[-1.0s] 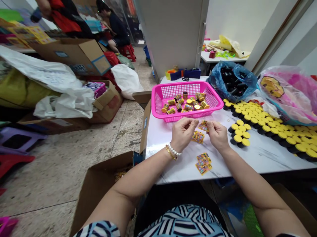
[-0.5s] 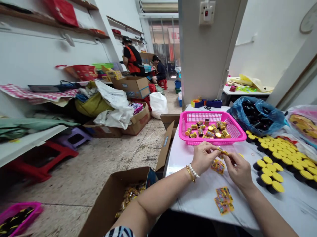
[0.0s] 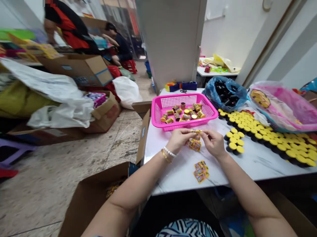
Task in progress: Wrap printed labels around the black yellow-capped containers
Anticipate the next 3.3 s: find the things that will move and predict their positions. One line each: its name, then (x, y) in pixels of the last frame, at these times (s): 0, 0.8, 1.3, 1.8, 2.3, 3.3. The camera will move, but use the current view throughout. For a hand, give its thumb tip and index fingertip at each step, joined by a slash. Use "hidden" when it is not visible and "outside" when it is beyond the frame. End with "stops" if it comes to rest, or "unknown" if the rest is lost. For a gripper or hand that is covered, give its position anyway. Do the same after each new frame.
black container with yellow cap: hidden (204, 129) (200, 132) (211, 128) (203, 134) (209, 130)
left hand: (198, 133)/(198, 134) (193, 128)/(194, 129) stops
right hand: (203, 133)/(201, 133) (206, 132)/(207, 123) (202, 136)/(202, 127) (211, 130)/(210, 125) (203, 133)/(203, 131) (207, 132)/(210, 127)

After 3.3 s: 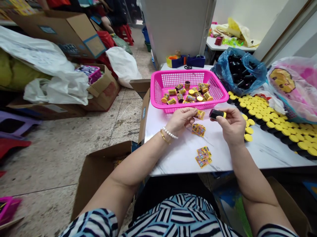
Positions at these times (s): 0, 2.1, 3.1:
yellow printed label sleeve: (200, 115) (193, 114) (190, 109)
black container with yellow cap: (217, 115) (194, 114) (191, 110)
left hand: (200, 110)/(196, 113) (199, 119)/(199, 111) (199, 112)/(196, 112)
right hand: (215, 117)/(220, 111) (205, 121)/(203, 110) (197, 117)/(198, 109)

